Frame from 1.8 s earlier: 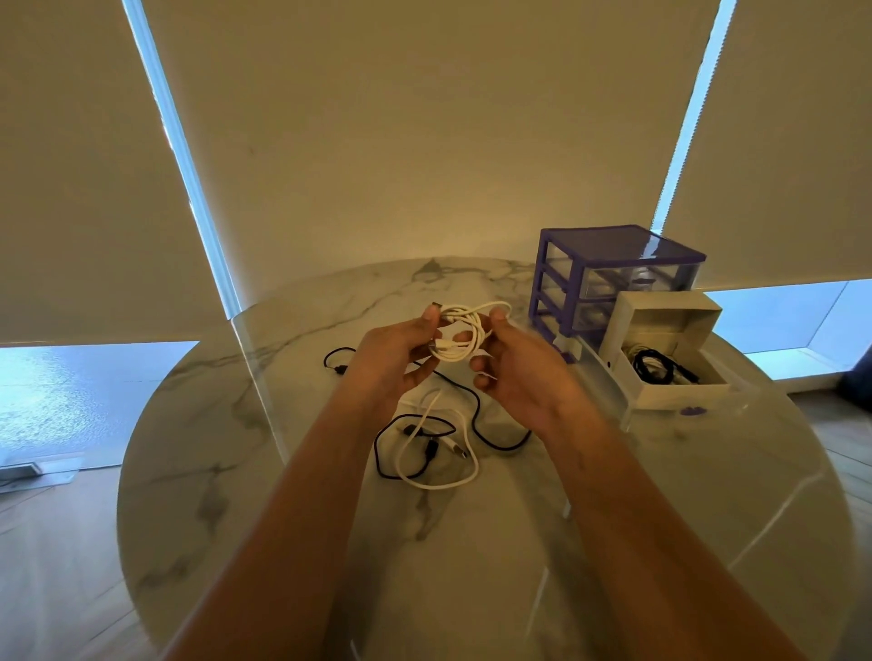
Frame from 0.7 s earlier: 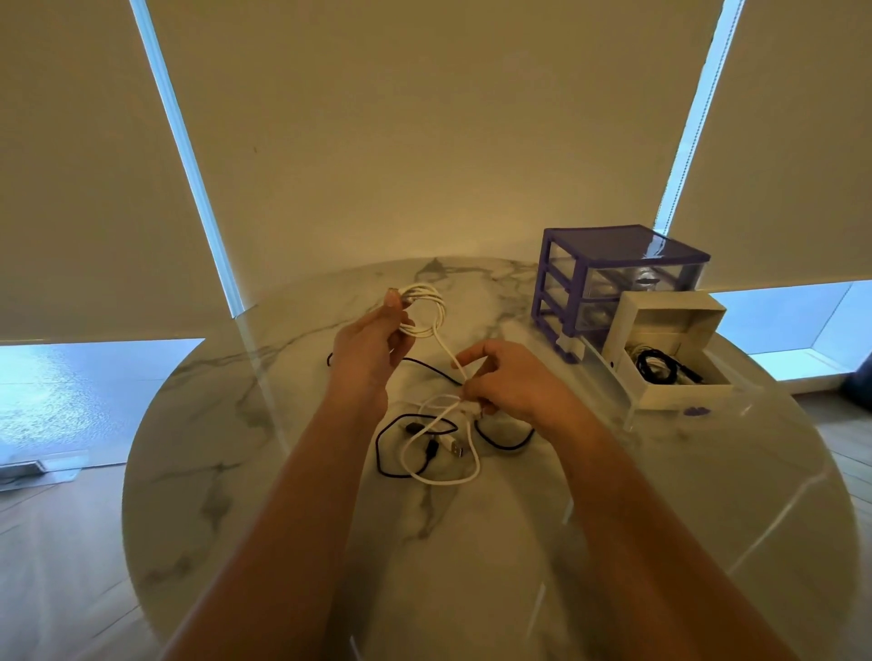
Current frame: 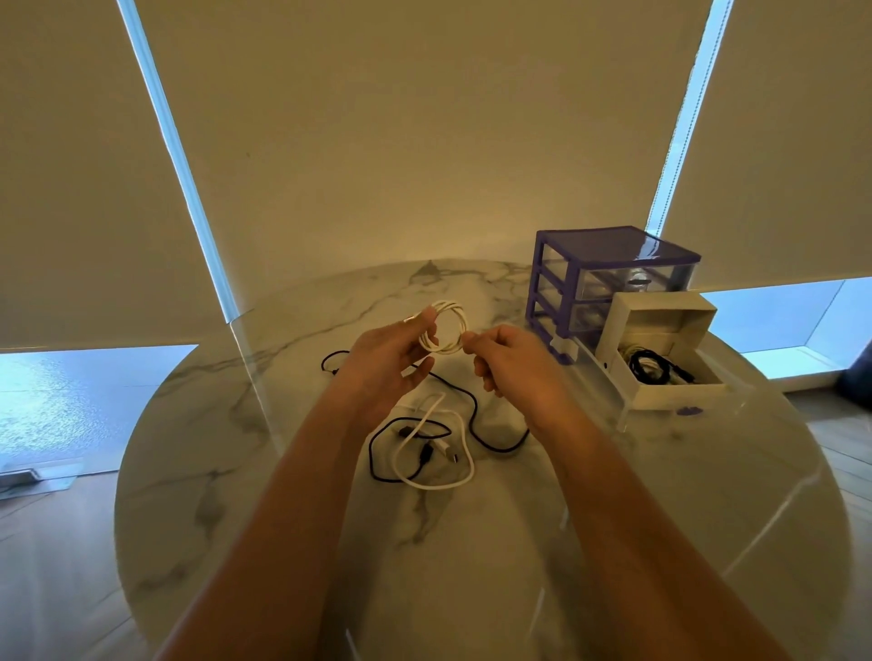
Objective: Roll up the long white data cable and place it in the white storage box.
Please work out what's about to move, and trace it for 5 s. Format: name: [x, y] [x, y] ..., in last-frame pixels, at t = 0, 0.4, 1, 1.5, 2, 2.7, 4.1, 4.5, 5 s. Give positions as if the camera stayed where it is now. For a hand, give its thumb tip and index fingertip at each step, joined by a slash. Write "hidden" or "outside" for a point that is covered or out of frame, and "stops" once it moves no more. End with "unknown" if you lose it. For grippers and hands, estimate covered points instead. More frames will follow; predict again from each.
long white data cable: [444, 327] [430, 321] [445, 312] [457, 312] [460, 318] [448, 334] [482, 328] [629, 335] [669, 350]
left hand: [434, 312]/[442, 326] [414, 307]/[423, 310] [424, 314]/[438, 304] [437, 319]/[450, 310] [448, 332]/[458, 320] [428, 302]/[456, 325] [466, 307]/[472, 314] [609, 314]/[615, 328] [639, 356]/[617, 353]
right hand: [468, 330]/[467, 349] [462, 331]/[459, 347] [470, 336]/[462, 325] [486, 315]/[475, 308] [473, 313]/[453, 311] [447, 340]/[441, 324] [504, 326]/[504, 313] [666, 326]/[657, 327] [698, 335]/[690, 338]

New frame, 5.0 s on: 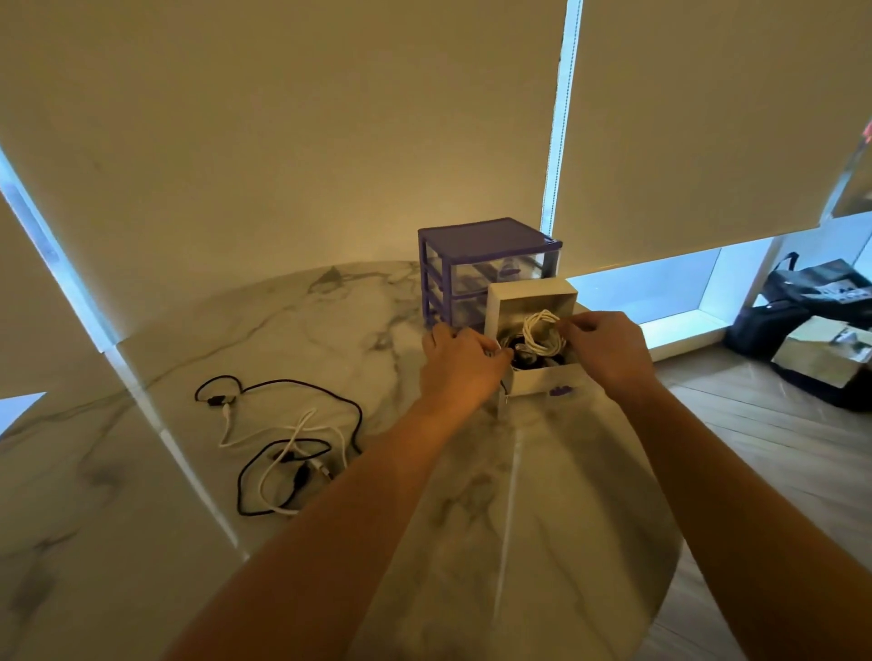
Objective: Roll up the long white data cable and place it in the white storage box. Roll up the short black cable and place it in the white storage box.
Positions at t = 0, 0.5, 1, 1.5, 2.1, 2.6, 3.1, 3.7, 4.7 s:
long white data cable: [542, 334] [536, 339] [533, 330] [526, 337] [526, 341] stops
short black cable: [316, 388] [316, 388] [316, 388] [316, 388] [316, 388] [316, 388] [278, 357] [272, 323] [281, 316]
left hand: [511, 344]/[495, 343] [509, 344]/[499, 347] [506, 347]/[497, 348] [503, 346]/[496, 347] [479, 340]/[497, 347] [302, 350]/[319, 349] [258, 377]/[252, 377] [308, 320]/[308, 319] [259, 330]/[287, 338]
right hand: [563, 317]/[560, 320] [553, 315]/[555, 327] [552, 331]/[547, 322] [536, 332]/[541, 328] [524, 322]/[524, 320] [349, 377]/[356, 386] [363, 353]/[359, 356] [330, 339]/[335, 302] [358, 318]/[353, 316]

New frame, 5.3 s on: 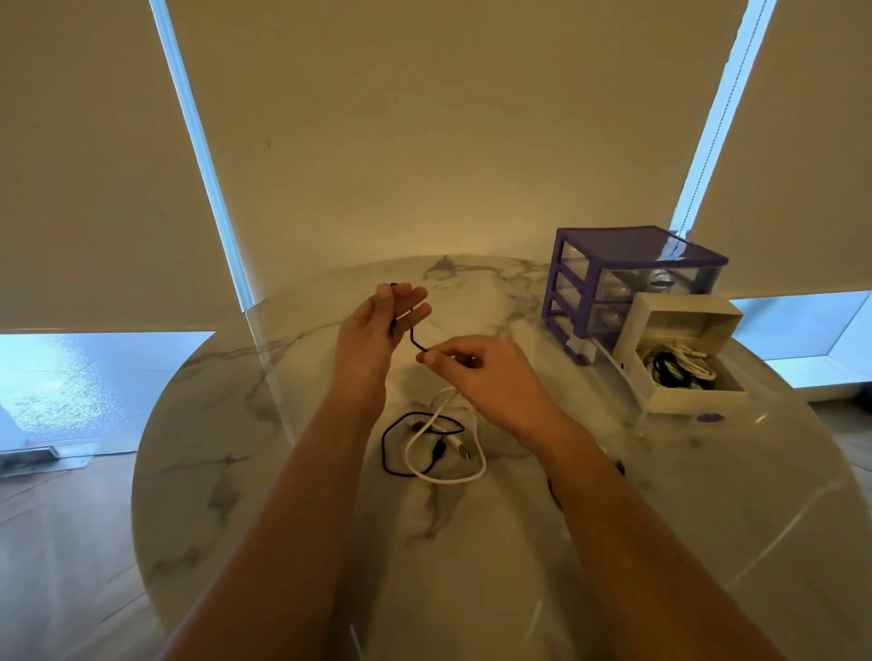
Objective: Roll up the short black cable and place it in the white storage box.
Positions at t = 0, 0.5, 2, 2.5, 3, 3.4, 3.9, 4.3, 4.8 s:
short black cable: [417, 345] [462, 315] [416, 331] [469, 319] [457, 325] [455, 321] [475, 330] [468, 324] [464, 324]
left hand: [385, 286]/[412, 290] [444, 313]/[461, 339] [399, 280]/[415, 287] [447, 308]/[461, 337] [441, 298]/[454, 323] [447, 297]/[454, 320] [451, 316]/[469, 311] [457, 303]/[458, 288] [453, 303]/[451, 294]
right hand: [426, 351]/[418, 354] [474, 307]/[472, 307] [437, 349]/[445, 358] [476, 290]/[483, 313] [471, 316]/[467, 306] [466, 315]/[455, 322] [487, 317]/[482, 326] [478, 318]/[468, 326] [475, 314]/[465, 319]

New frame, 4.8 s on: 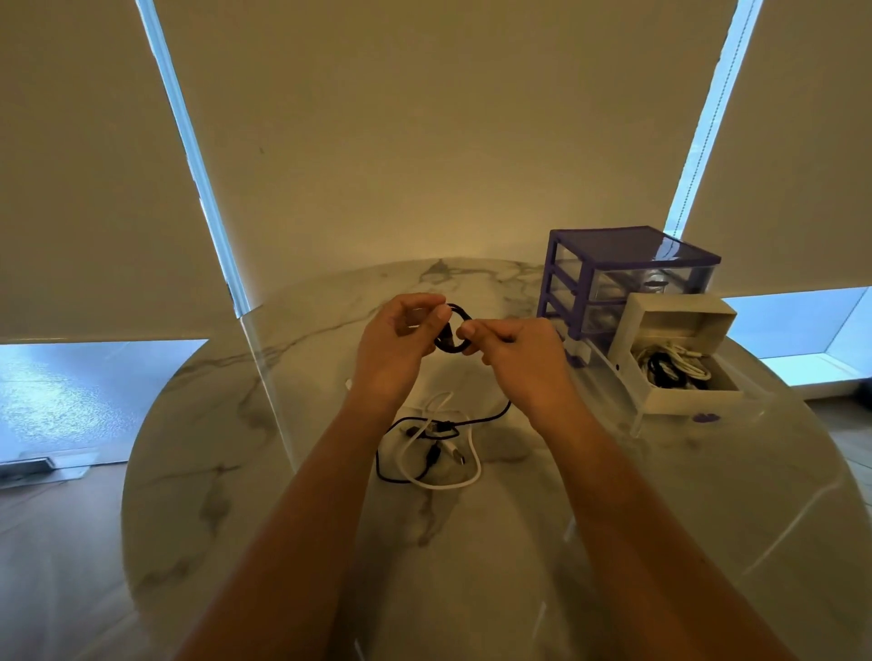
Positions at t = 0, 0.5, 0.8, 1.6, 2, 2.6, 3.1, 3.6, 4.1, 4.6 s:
short black cable: [454, 328] [458, 333] [455, 332] [410, 294] [461, 314] [441, 309] [406, 307] [449, 314] stops
left hand: [445, 307]/[444, 298] [446, 314]/[456, 319] [445, 314]/[455, 330] [389, 289]/[402, 292] [442, 308]/[447, 311] [422, 301]/[428, 304] [387, 292]/[393, 295] [433, 307]/[437, 303] [434, 304]/[440, 302] [436, 304]/[444, 306]
right hand: [468, 318]/[457, 323] [475, 320]/[466, 322] [472, 316]/[464, 316] [463, 378]/[449, 360] [494, 312]/[478, 305] [450, 361]/[448, 334] [503, 383]/[492, 375] [452, 323]/[455, 336] [452, 333]/[459, 323] [465, 328]/[463, 330]

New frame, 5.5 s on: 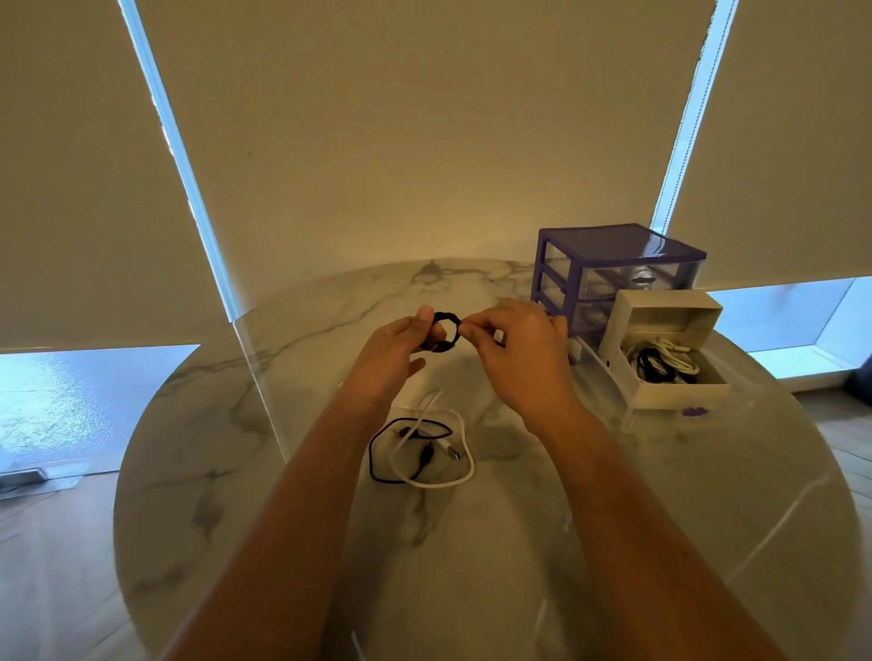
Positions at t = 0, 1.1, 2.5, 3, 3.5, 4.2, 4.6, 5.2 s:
short black cable: [441, 331] [447, 350] [436, 340] [431, 334] [447, 333] [446, 333] [445, 337] [442, 344]
left hand: [431, 307]/[450, 335] [436, 330]/[443, 330] [417, 320]/[426, 329] [407, 315]/[421, 321] [430, 329]/[450, 330] [426, 310]/[445, 334] [435, 309]/[453, 330] [435, 314]/[449, 328]
right hand: [462, 318]/[460, 319] [503, 322]/[488, 308] [453, 380]/[459, 337] [483, 392]/[457, 365] [465, 344]/[466, 339] [476, 328]/[476, 325] [471, 323]/[466, 317] [468, 332]/[463, 316]

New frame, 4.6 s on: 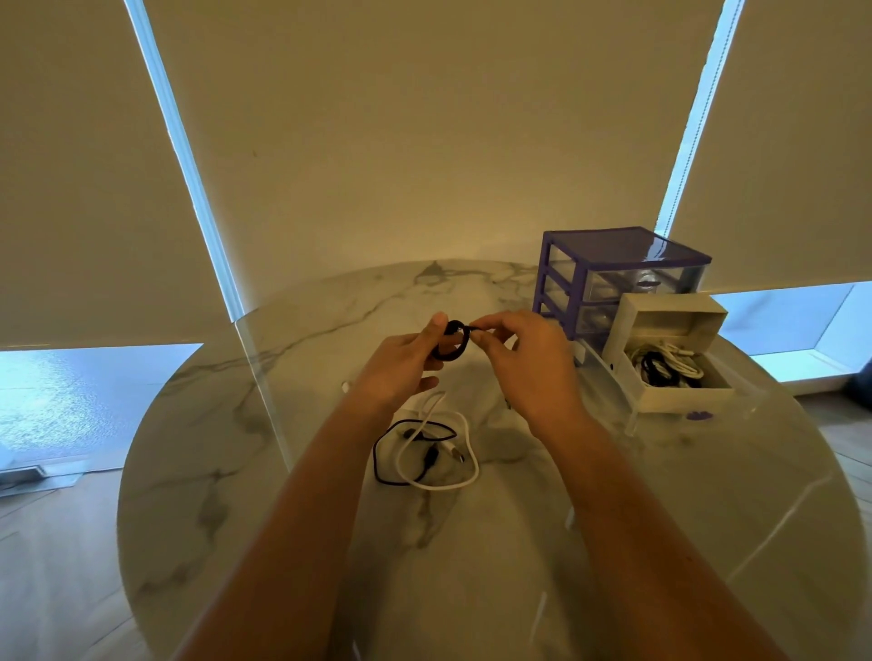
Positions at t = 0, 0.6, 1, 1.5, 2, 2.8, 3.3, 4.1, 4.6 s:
short black cable: [451, 339] [447, 346] [451, 354] [456, 349] [448, 341] [444, 334] [460, 322] [458, 324] [469, 326]
left hand: [441, 311]/[459, 332] [441, 316]/[455, 331] [441, 333]/[453, 338] [439, 328]/[451, 331] [427, 323]/[439, 326] [421, 321]/[430, 313] [444, 315]/[457, 318] [441, 324]/[448, 325] [452, 330]/[464, 330]
right hand: [477, 325]/[471, 319] [473, 334]/[469, 318] [486, 342]/[482, 330] [483, 328]/[469, 324] [470, 327]/[449, 329] [435, 366]/[449, 341] [478, 325]/[478, 317] [470, 338]/[466, 318] [482, 337]/[479, 319]

